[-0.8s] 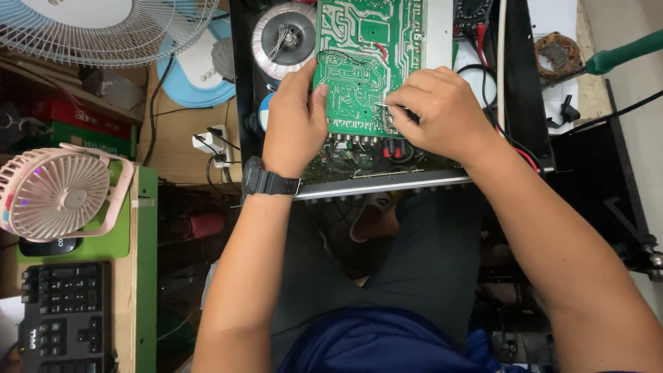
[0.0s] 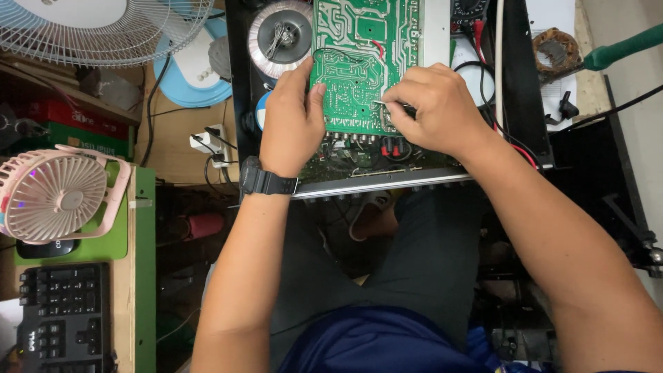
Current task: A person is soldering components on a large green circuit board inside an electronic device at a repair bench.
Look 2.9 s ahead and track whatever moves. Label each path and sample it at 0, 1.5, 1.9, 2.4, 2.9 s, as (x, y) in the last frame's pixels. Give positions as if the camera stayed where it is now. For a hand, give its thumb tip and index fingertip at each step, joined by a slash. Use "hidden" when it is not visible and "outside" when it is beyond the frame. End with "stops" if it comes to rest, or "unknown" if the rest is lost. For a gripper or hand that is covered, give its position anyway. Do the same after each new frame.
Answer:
right hand: (390, 102)/(386, 103) (389, 102)/(386, 104) (392, 103)/(387, 102) (397, 99)/(391, 100) (456, 39)/(451, 24)

